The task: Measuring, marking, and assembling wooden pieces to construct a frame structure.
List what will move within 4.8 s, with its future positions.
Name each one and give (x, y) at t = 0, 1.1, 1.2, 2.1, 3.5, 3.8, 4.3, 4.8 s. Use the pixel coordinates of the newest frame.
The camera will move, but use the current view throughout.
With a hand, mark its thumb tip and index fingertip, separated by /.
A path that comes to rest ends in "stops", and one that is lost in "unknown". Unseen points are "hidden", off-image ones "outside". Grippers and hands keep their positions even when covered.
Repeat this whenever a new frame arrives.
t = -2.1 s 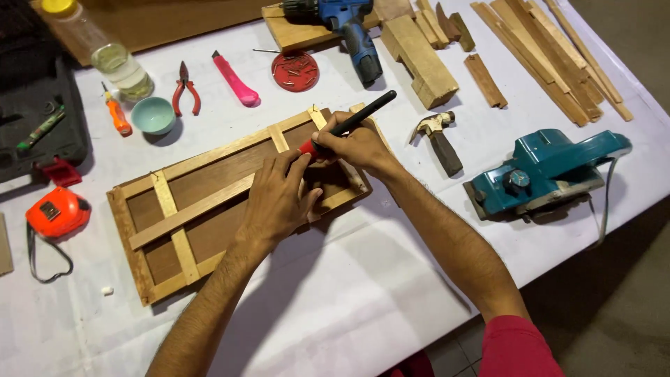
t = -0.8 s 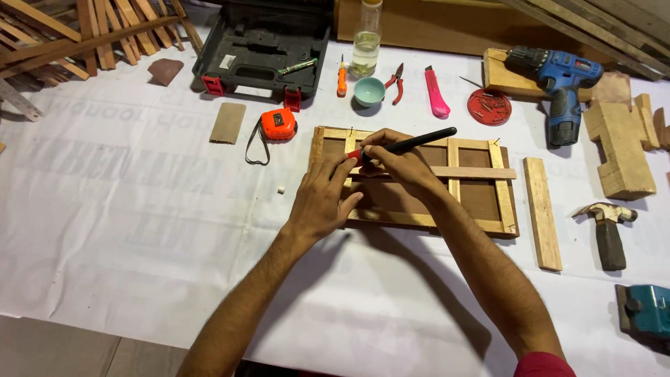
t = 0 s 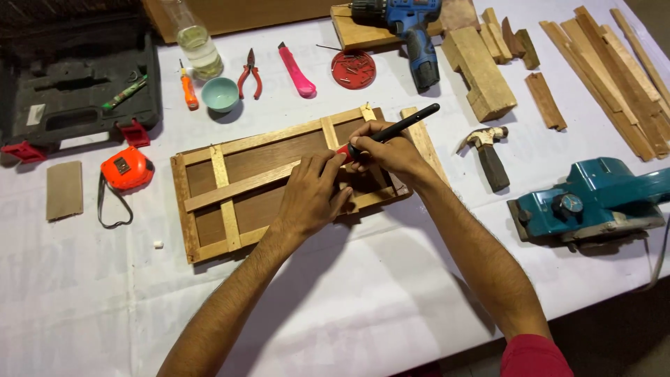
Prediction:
black brush with red collar: (383, 134) (384, 122) (376, 104) (290, 50) (280, 70) stops
left hand: (348, 192)/(341, 154) (340, 163)/(335, 142) (336, 143)/(332, 122) (291, 44)/(273, 27) (229, 85)/(214, 67) (118, 148)/(98, 136) (57, 200)/(29, 193) (60, 194)/(42, 197)
right hand: (354, 139)/(353, 142) (389, 110)/(386, 115) (393, 87)/(388, 93) (300, 69)/(299, 56) (262, 71)/(265, 48) (163, 125)/(163, 99) (58, 195)/(61, 169) (62, 212)/(72, 181)

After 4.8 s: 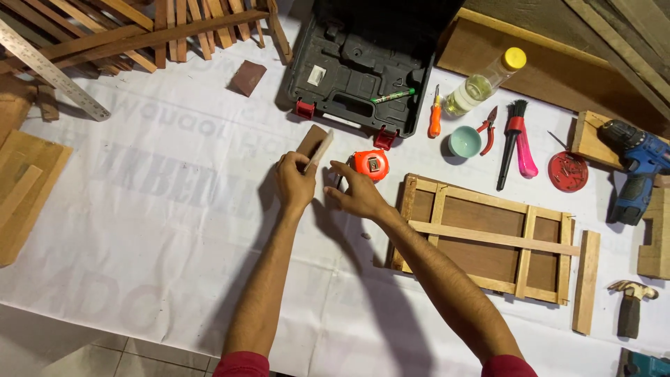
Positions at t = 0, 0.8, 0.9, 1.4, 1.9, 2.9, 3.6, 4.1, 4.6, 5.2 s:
folded tan sandpaper: (315, 148) (497, 197) (517, 210) (588, 283) (601, 278) (609, 237) (388, 238) (386, 227) (530, 239) (548, 257)
long pale pinkish wooden strip: (492, 238) (492, 238) (492, 238) (492, 238) (492, 238) (469, 218) (273, 253) (269, 248) (263, 233) (263, 233)
left hand: (315, 164)/(305, 161) (510, 215)/(490, 193) (536, 230)/(522, 208) (621, 320)/(624, 316) (625, 302)/(625, 298) (562, 271)/(567, 261) (356, 301)/(355, 289) (339, 283)/(331, 260) (526, 287)/(546, 266) (550, 279)/(578, 271)
right hand: (326, 191)/(333, 162) (547, 211)/(533, 208) (569, 228)/(554, 223) (628, 319)/(624, 310) (631, 306)/(626, 294) (645, 272)/(637, 260) (414, 269)/(405, 257) (406, 257)/(398, 245) (563, 281)/(553, 262) (574, 294)/(570, 274)

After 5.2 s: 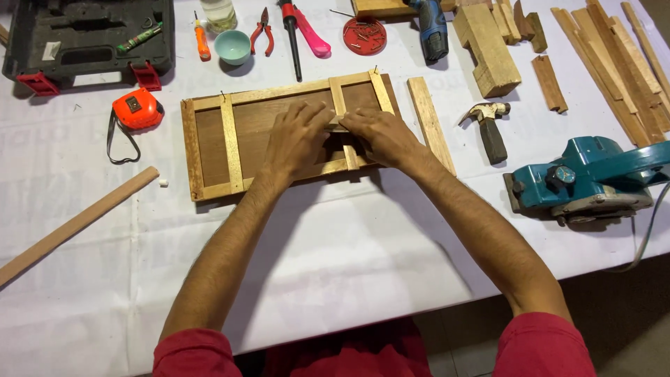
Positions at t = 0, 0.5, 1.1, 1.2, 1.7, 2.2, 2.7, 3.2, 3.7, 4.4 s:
folded tan sandpaper: (338, 125) (334, 118) (337, 121) (340, 126) (344, 119) (333, 96) (340, 119) (352, 140) (337, 83) (340, 114)
left hand: (326, 134)/(329, 108) (324, 138)/(332, 117) (326, 137)/(331, 128) (330, 138)/(334, 131) (329, 128)/(333, 123) (319, 112)/(326, 97) (321, 132)/(332, 121) (334, 146)/(335, 147) (321, 98)/(331, 84) (321, 129)/(338, 115)
right hand: (362, 141)/(341, 121) (354, 135)/(337, 112) (358, 134)/(337, 118) (354, 138)/(339, 126) (359, 125)/(344, 116) (358, 112)/(337, 93) (360, 137)/(344, 119) (373, 143)/(353, 136) (361, 105)/(341, 87) (357, 127)/(345, 113)

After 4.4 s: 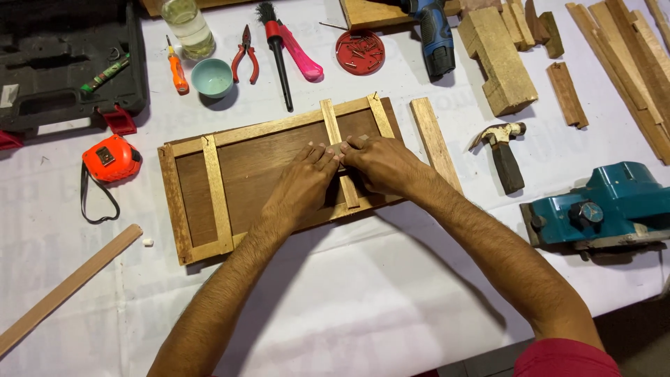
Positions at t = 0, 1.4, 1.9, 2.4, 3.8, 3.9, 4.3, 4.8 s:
folded tan sandpaper: (338, 155) (334, 137) (340, 154) (359, 164) (5, 170) (4, 167) (63, 172) (96, 181)
left hand: (318, 173)/(336, 155) (323, 157)/(334, 137) (326, 180)/(340, 154) (344, 174)/(339, 168) outside outside (49, 176)/(36, 167) (81, 189)/(70, 178)
right hand: (359, 169)/(344, 154) (362, 156)/(337, 136) (361, 172)/(348, 157) (379, 167)/(363, 155) (22, 175)/(35, 179) (19, 167)/(39, 173) (66, 174)/(81, 175) (102, 183)/(106, 160)

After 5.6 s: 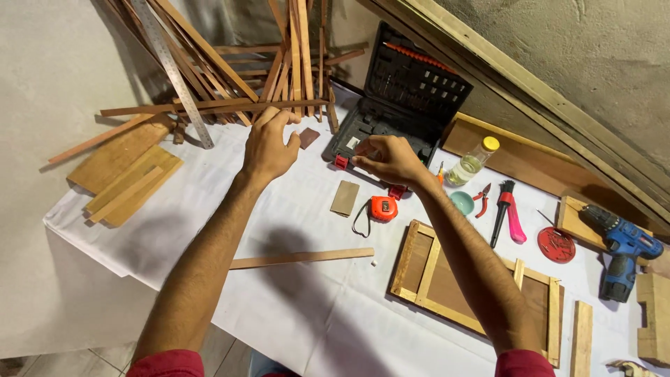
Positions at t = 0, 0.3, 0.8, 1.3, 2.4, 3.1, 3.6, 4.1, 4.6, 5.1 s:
golden-brown wooden slat: (306, 58) (306, 58) (306, 58) (309, 33) (292, 44) outside (253, 37) (238, 90) (232, 98) (270, 117)
left hand: (296, 133)/(296, 121) (267, 88)/(267, 82) (268, 50)/(267, 48) (284, 47)/(289, 38) (289, 48)/(281, 52) outside (239, 26)/(242, 24) (225, 78)/(233, 76) (222, 82)/(226, 84) (259, 99)/(263, 104)
right hand: (354, 162)/(359, 154) (324, 124)/(332, 116) (296, 85)/(300, 81) (289, 55)/(302, 52) (286, 63)/(297, 62) (279, 35)/(286, 38) (267, 65)/(262, 70) (248, 115)/(251, 109) (243, 117)/(243, 118) (280, 131)/(279, 144)

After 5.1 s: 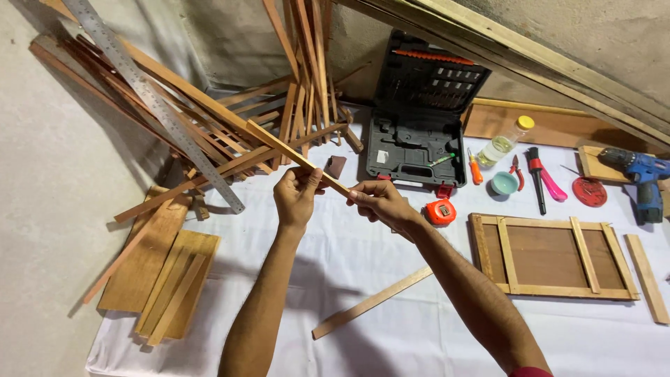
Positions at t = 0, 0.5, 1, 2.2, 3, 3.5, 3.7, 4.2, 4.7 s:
golden-brown wooden slat: (329, 180) (443, 182) (573, 198) (564, 252) (543, 256) (587, 250) (605, 246) (661, 261) (651, 277)
left hand: (317, 168)/(316, 170) (440, 173)/(431, 177) (599, 186)/(589, 163) (496, 252)/(490, 239) (480, 262)/(471, 247) (512, 236)/(512, 226) (552, 223)/(553, 203) (643, 238)/(625, 204) (644, 283)/(638, 260)
right hand: (351, 193)/(350, 205) (471, 199)/(460, 211) (569, 213)/(551, 218) (576, 261)/(570, 245) (556, 263)/(555, 251) (597, 257)/(594, 248) (629, 262)/(621, 256) outside/(662, 260) (657, 288)/(663, 276)

